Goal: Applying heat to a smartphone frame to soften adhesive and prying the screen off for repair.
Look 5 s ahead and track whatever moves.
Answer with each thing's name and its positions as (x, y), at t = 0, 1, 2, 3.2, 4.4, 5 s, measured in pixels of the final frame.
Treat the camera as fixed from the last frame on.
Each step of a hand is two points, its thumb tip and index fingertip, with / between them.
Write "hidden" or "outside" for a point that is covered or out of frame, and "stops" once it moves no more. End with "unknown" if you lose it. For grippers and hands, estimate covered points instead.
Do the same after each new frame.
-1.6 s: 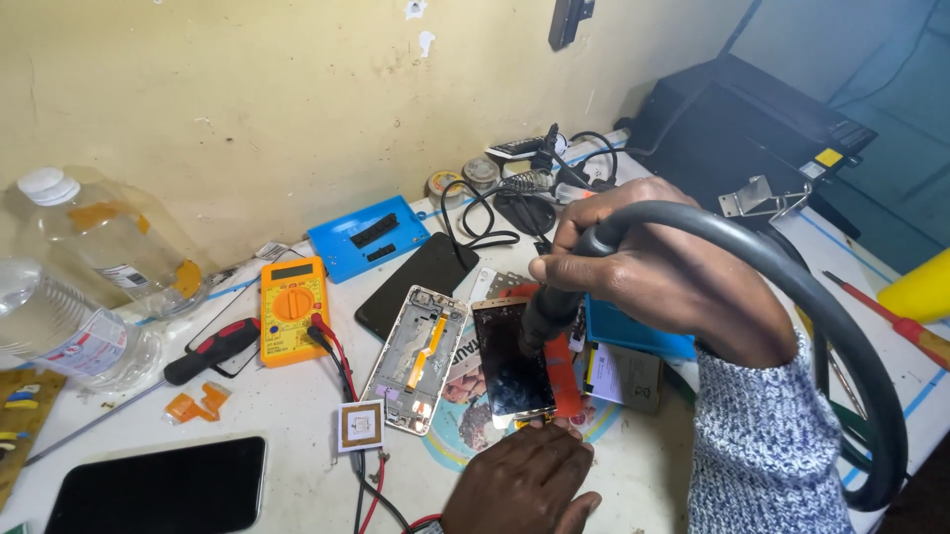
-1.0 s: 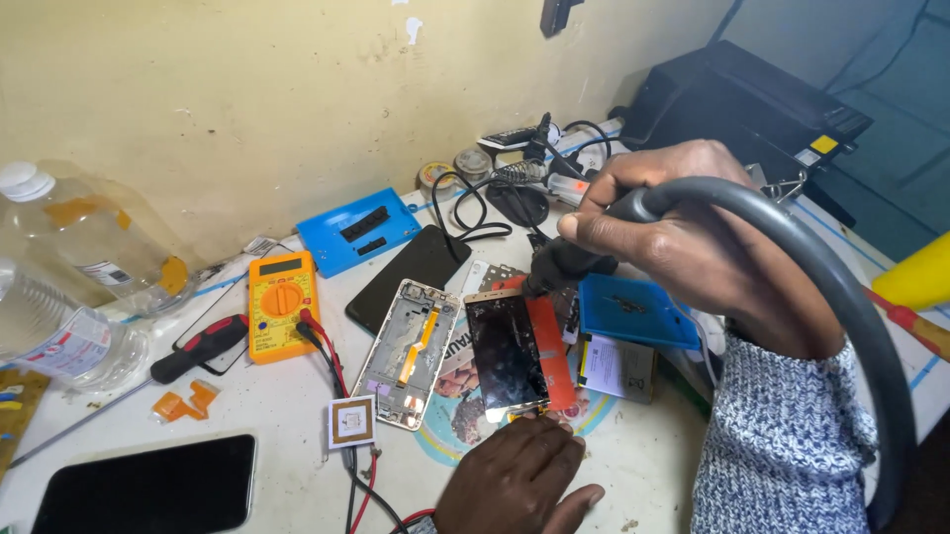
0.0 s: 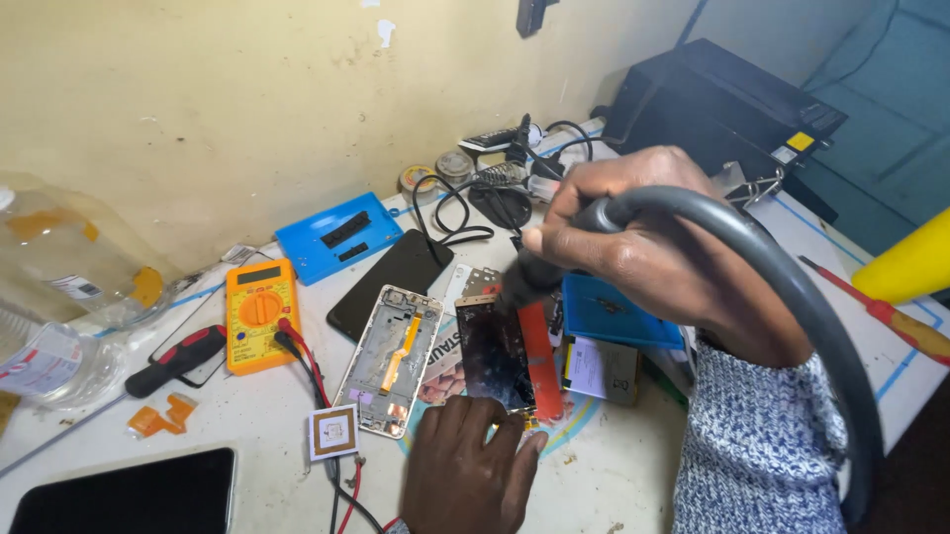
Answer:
black hot air gun with hose: (546, 264) (524, 321) (551, 322) (520, 345) (558, 316) (863, 238)
left hand: (541, 435)/(519, 424) (531, 496)/(520, 470) (537, 501)/(523, 469) (542, 499)/(523, 471) (535, 477)/(522, 445) (520, 461)/(514, 435)
right hand: (529, 238)/(549, 262) (497, 279)/(518, 304) (540, 279)/(560, 310) (506, 318)/(519, 335) (507, 257)/(565, 287) (929, 202)/(883, 191)

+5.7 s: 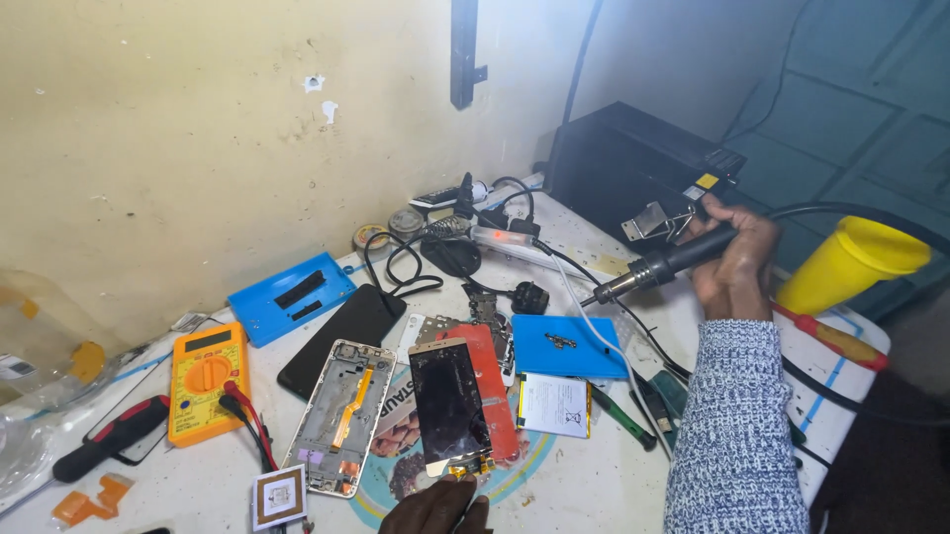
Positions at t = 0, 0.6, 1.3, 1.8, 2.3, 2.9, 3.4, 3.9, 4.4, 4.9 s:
black hot air gun with hose: (675, 260) (709, 214) (468, 300) (441, 314) (450, 343) (426, 377) (421, 340) (430, 333) (457, 336) (430, 356)
left hand: (502, 526)/(484, 491) outside/(486, 498) outside/(467, 487) outside/(475, 500) outside/(484, 524) outside/(482, 525) outside/(483, 523) outside/(486, 523) stops
right hand: (715, 213)/(723, 208) (786, 145)/(758, 184) (460, 290)/(467, 261) (402, 290)/(433, 290) (419, 325)/(431, 312) (403, 371)/(418, 352) (400, 345)/(408, 325) (403, 338)/(413, 324) (432, 327)/(440, 318) (401, 359)/(410, 349)

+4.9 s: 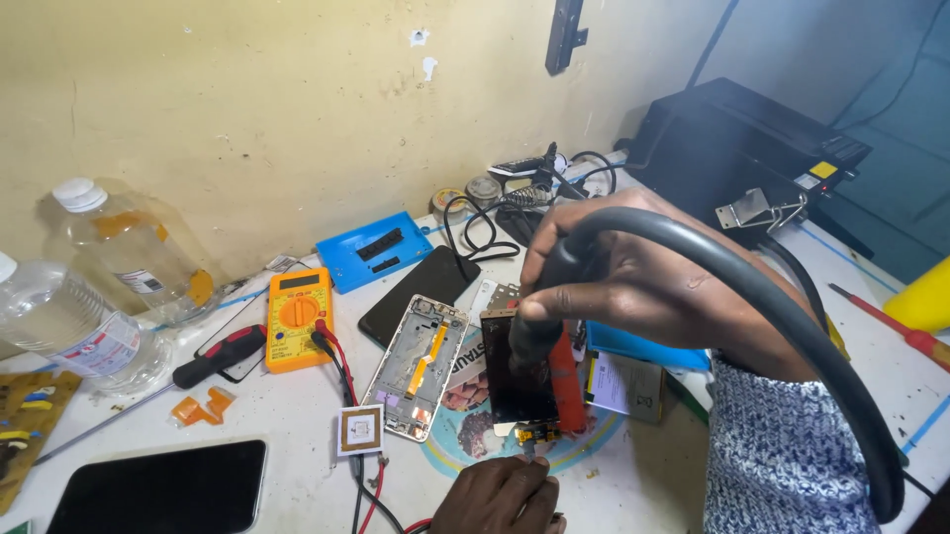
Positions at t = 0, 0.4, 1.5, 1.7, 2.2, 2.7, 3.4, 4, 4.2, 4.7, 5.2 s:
black hot air gun with hose: (546, 304) (530, 308) (553, 315) (554, 321) (552, 317) (555, 323) (562, 296) (547, 295) (554, 295) (549, 308) (537, 296)
right hand: (518, 304)/(526, 296) (509, 305)/(516, 295) (525, 298)/(536, 291) (526, 305)/(535, 296) (524, 293)/(538, 287) (532, 311)/(541, 303) (534, 279)/(551, 271) (526, 289)/(536, 285) (532, 281)/(545, 275) (525, 297)/(536, 287) (513, 287)/(524, 283)

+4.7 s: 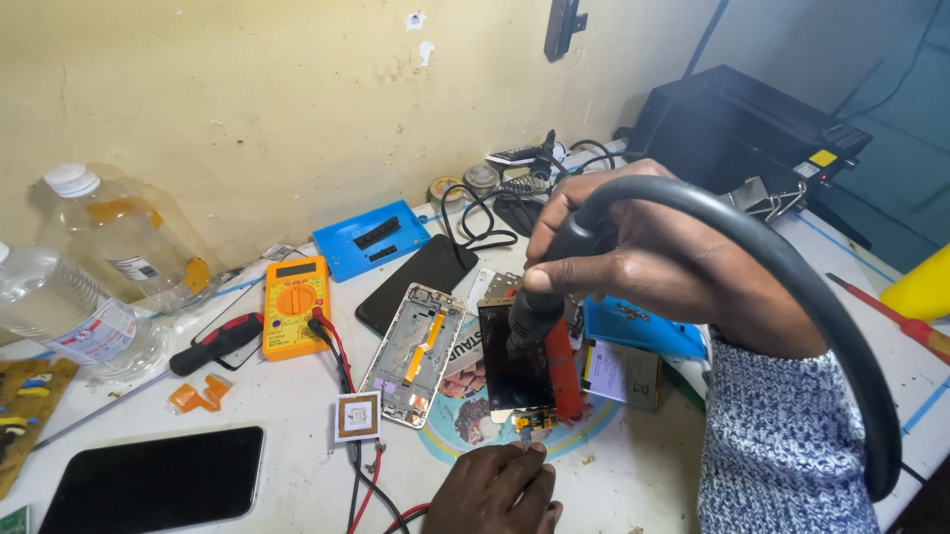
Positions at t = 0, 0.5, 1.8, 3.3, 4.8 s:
black hot air gun with hose: (546, 291) (535, 278) (566, 270) (529, 254) (539, 253)
right hand: (522, 280)/(533, 270) (510, 269)/(521, 265) (538, 249)/(550, 247) (509, 240)/(525, 232) (521, 244)/(535, 237)

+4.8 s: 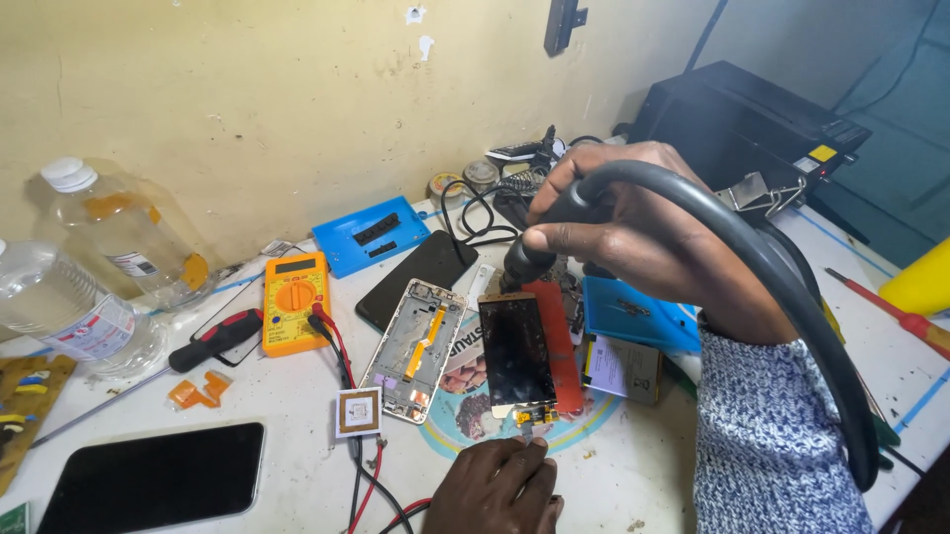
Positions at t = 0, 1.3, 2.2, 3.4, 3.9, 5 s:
black hot air gun with hose: (540, 245) (530, 327) (539, 290) (518, 247) (530, 281) (570, 270)
right hand: (522, 236)/(536, 229) (508, 319)/(511, 305) (512, 281)/(523, 272) (500, 244)/(514, 235) (504, 273)/(513, 269) (541, 246)/(554, 248)

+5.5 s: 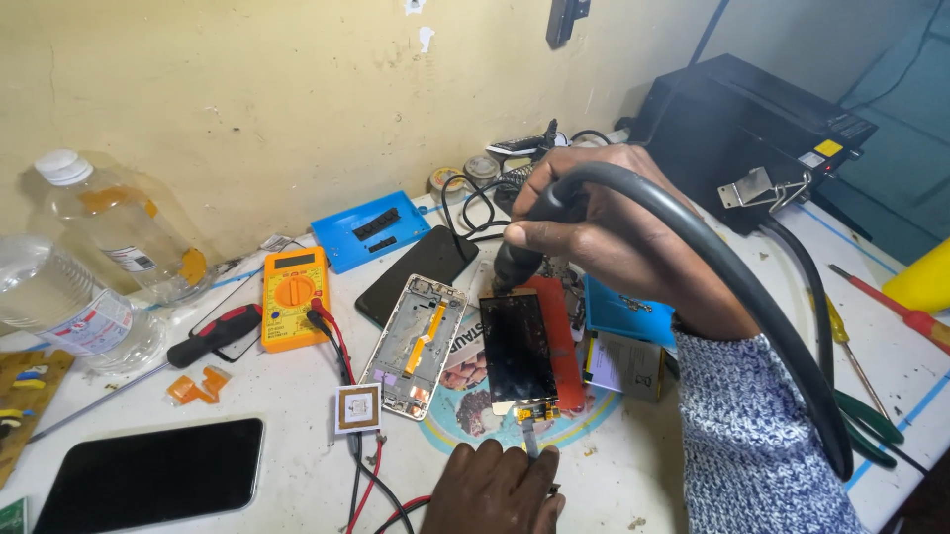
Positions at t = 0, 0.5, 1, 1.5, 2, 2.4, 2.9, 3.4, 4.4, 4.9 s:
black hot air gun with hose: (528, 245) (558, 271) (577, 276) (563, 277) (562, 274) (543, 276) (536, 256) (531, 314) (568, 263) (551, 254)
left hand: (556, 495)/(548, 451) (550, 492)/(548, 452) (559, 465)/(530, 426) (555, 467)/(532, 445) (580, 503)/(550, 495) (560, 491)/(546, 502) (567, 500)/(543, 505) (563, 493)/(543, 504) stops
right hand: (508, 227)/(521, 221) (531, 248)/(546, 249) (548, 250)/(559, 250) (533, 261)/(546, 261) (536, 257)/(548, 262) (517, 267)/(528, 263) (520, 249)/(528, 245) (511, 303)/(517, 294) (545, 245)/(556, 247) (531, 243)/(539, 243)

